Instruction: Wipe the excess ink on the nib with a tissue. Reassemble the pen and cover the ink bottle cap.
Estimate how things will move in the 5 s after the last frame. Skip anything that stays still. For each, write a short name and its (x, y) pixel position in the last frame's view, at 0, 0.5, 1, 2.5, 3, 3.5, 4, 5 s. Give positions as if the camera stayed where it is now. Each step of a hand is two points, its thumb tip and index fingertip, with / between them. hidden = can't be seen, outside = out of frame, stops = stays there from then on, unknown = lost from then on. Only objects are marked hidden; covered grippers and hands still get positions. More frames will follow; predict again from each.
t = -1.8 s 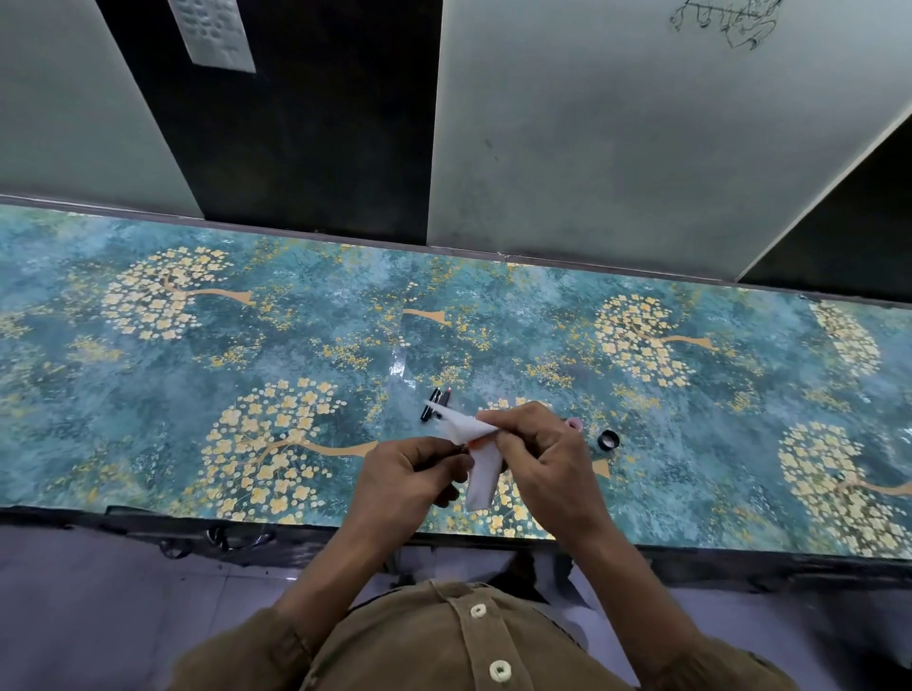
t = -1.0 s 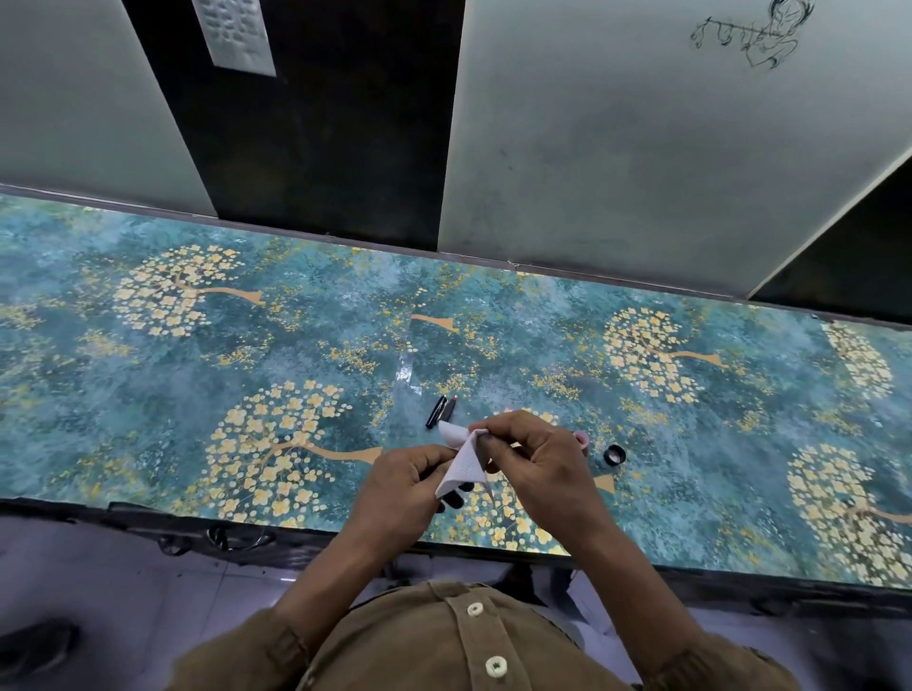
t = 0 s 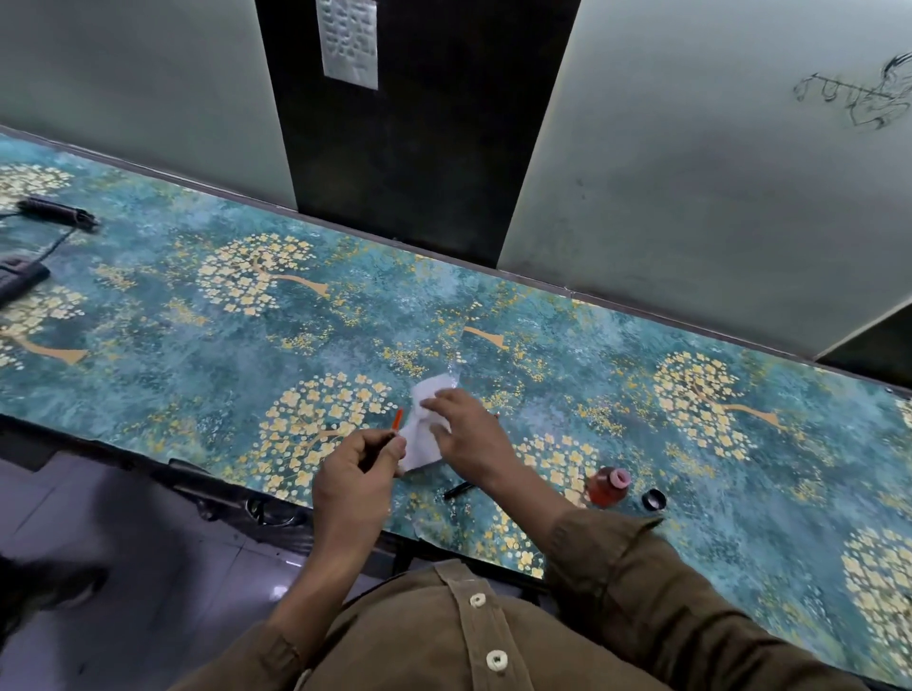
black pen barrel: (378, 454) (415, 478) (480, 475) (471, 467) (448, 465) (443, 459) (436, 455) (453, 462)
red pen ink insert: (398, 420) (442, 458) (544, 484) (504, 459) hidden hidden hidden hidden
black pen grip section with red tip: (494, 422) (494, 422) (494, 422) (494, 422) (488, 426) (525, 432) (496, 443) (497, 450)
left hand: (398, 439)/(401, 441) (436, 477)/(440, 478) (494, 479)/(487, 472) (508, 467)/(505, 465) (461, 452)/(457, 447) (457, 445)/(455, 441) (459, 451)/(460, 449) (480, 465)/(481, 459)
right hand: (434, 422)/(424, 401) (437, 483)/(427, 475) (542, 481)/(534, 476) (502, 463)/(503, 445) (491, 413)/(501, 431) (509, 431)/(527, 442) (495, 440)/(497, 448) (503, 455)/(502, 447)

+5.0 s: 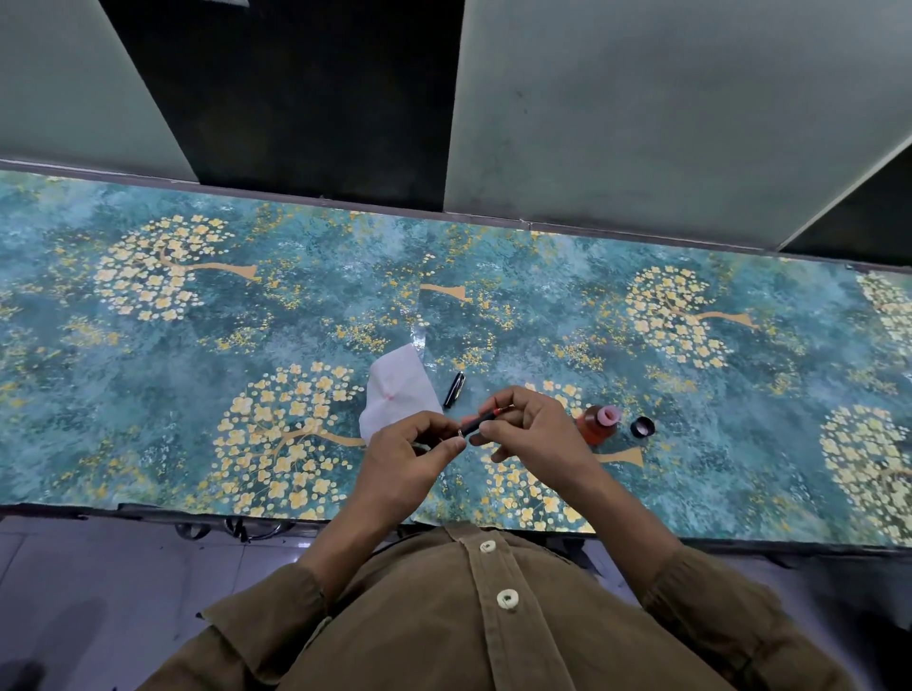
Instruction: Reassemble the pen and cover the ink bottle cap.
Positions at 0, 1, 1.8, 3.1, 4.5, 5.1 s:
black pen barrel: (433, 445) (460, 462) (455, 466) (460, 472) (423, 447) (445, 451)
black pen grip section with red tip: (477, 423) (504, 452) (506, 443) (507, 449) (444, 415) (475, 427)
black pen cap with clip: (455, 390) (455, 390) (455, 390) (455, 390) (503, 434) (539, 415)
left hand: (462, 440)/(462, 435) (492, 461)/(493, 453) (488, 462)/(492, 455) (489, 471)/(498, 466) (432, 441)/(435, 437) (460, 449)/(463, 445)
right hand: (485, 425)/(482, 417) (503, 438)/(528, 465) (500, 453)/(499, 441) (505, 456)/(496, 454) (496, 435)/(497, 432) (525, 422)/(524, 415)

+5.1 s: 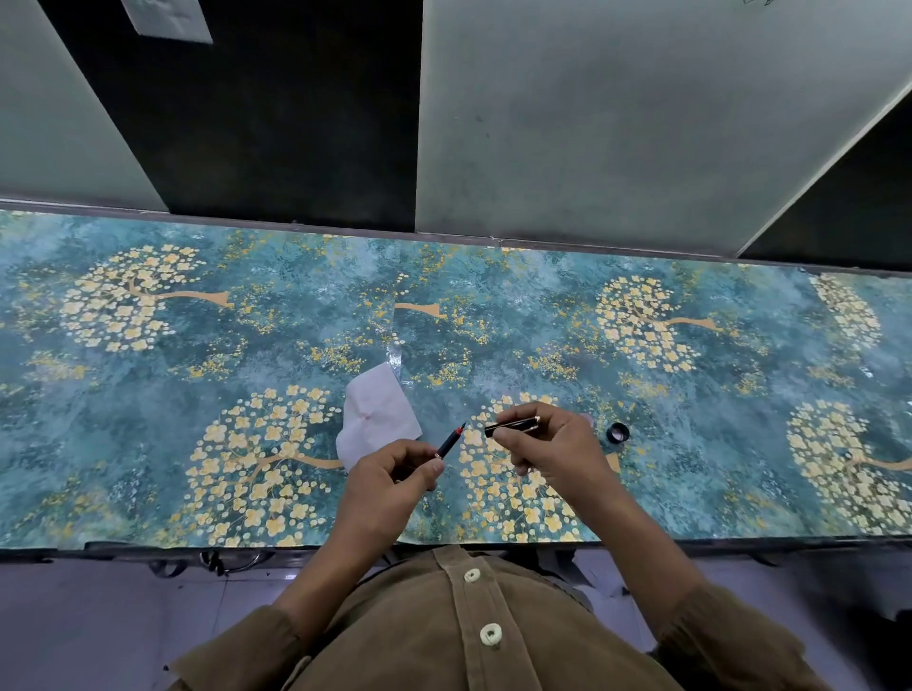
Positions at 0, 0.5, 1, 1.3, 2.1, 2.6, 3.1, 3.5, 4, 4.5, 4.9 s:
black pen barrel: (422, 467) (427, 478) (441, 514) (450, 499) (464, 496) (454, 447) (460, 419) stops
black pen cap with clip: (512, 426) (492, 430) (472, 442) (484, 429) (476, 417) (458, 395) (458, 372) stops
black ink bottle cap: (617, 433) (617, 433) (617, 433) (617, 433) (617, 433) (617, 433) (617, 433) (617, 433) (620, 433) (610, 444) (599, 429)
left hand: (437, 464)/(439, 460) (446, 476)/(446, 471) (449, 472)/(464, 483) (464, 459)/(472, 465) (469, 450)/(482, 462) (462, 413)/(452, 435) (470, 394)/(454, 407) (491, 424)/(482, 430) (590, 457)/(556, 414) (589, 451)/(579, 415) (589, 450)/(582, 417)
right hand: (498, 434)/(497, 427) (480, 437)/(475, 431) (471, 457)/(455, 444) (477, 440)/(467, 440) (472, 430)/(462, 443) (488, 423)/(484, 430) (512, 464)/(507, 475) (565, 494)/(559, 502) (626, 444)/(629, 414) (613, 448)/(606, 431) (601, 437)/(596, 410)

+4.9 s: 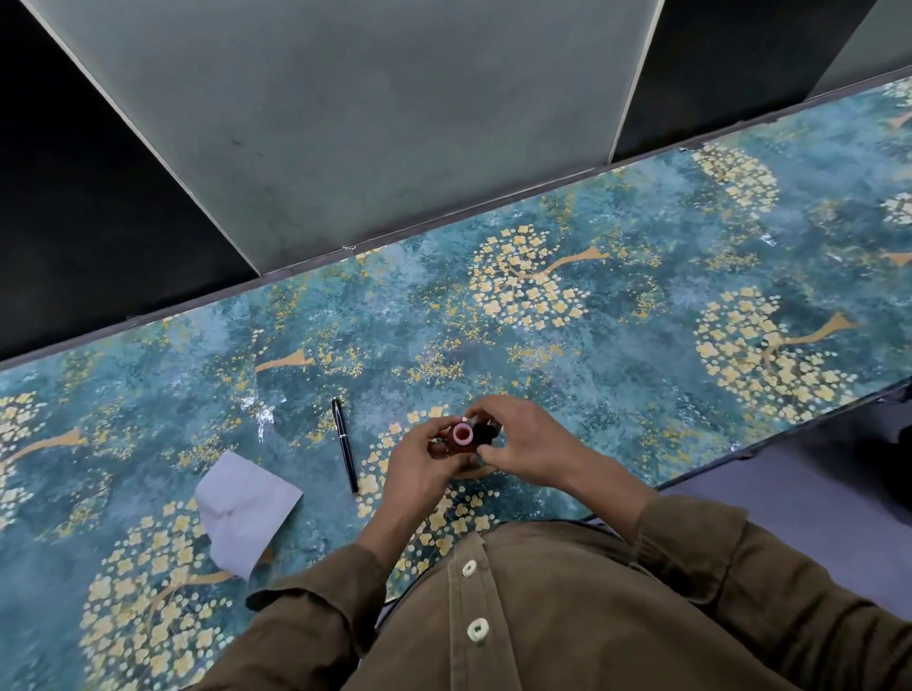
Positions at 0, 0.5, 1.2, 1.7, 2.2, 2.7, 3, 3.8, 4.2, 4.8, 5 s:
black ink bottle cap: (484, 432) (465, 431) stops
left hand: (478, 460)/(465, 424) (472, 459)/(464, 425) (474, 461)/(471, 434) (475, 454)/(470, 426) (471, 463)/(465, 428) (468, 466)/(471, 428) (479, 450)/(474, 430) (475, 455)/(475, 421) (477, 453)/(470, 424) (462, 460)/(467, 421) (459, 446)/(446, 425)
right hand: (479, 447)/(469, 417) (459, 440)/(448, 423) (458, 443)/(447, 425) (458, 452)/(448, 417) (449, 452)/(466, 417) (447, 450)/(470, 419) (461, 447)/(443, 424) (459, 447)/(459, 422) (461, 446)/(455, 427) stops

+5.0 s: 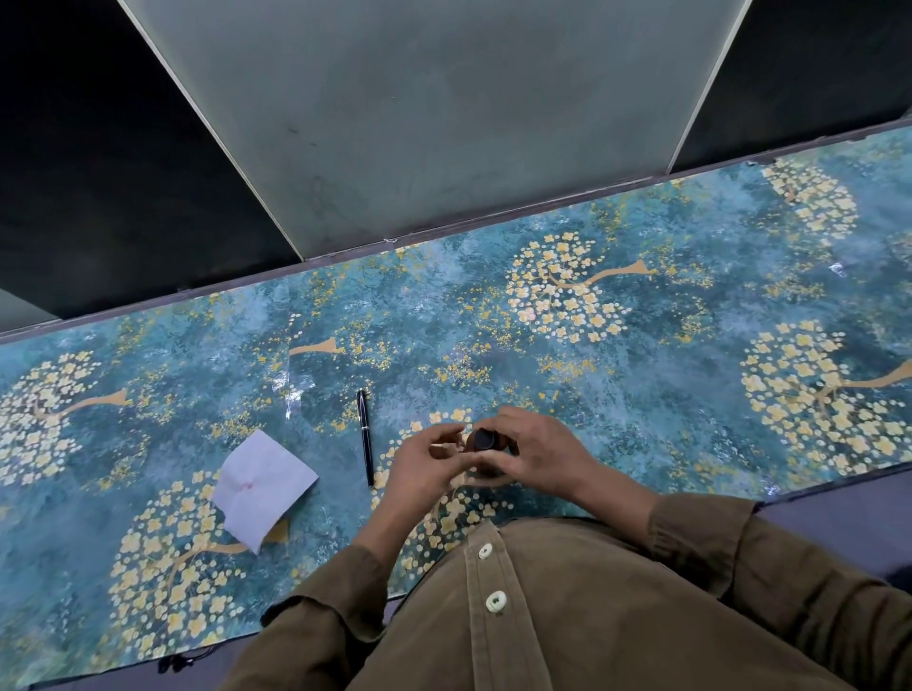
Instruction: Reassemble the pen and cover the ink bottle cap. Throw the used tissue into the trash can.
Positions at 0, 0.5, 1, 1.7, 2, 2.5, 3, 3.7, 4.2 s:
white tissue: (261, 489) (261, 489) (261, 489) (261, 489) (261, 489) (268, 479) (307, 504) (460, 559) (547, 602)
black pen barrel: (369, 462) (377, 439) (416, 372) (422, 390) stops
black pen cap with clip: (362, 409) (372, 403) (413, 343) stops
red ink bottle: (482, 449) (480, 426) (454, 343) stops
black ink bottle cap: (484, 439) (476, 418) (449, 331) stops
left hand: (478, 454)/(467, 431) (381, 423)/(376, 418) (420, 362)/(413, 358) (408, 394)/(398, 386) (360, 473)/(356, 463) (290, 513)/(249, 483) (283, 504)/(291, 516) (415, 576)/(427, 569) (488, 612)/(517, 602)
right hand: (476, 453)/(473, 428) (469, 431)/(471, 415) (442, 338)/(449, 329) (469, 388)/(477, 365) (445, 446)/(445, 442) (381, 509)/(378, 509) (425, 531)/(422, 532) (498, 567)/(491, 546) (592, 582)/(584, 605)

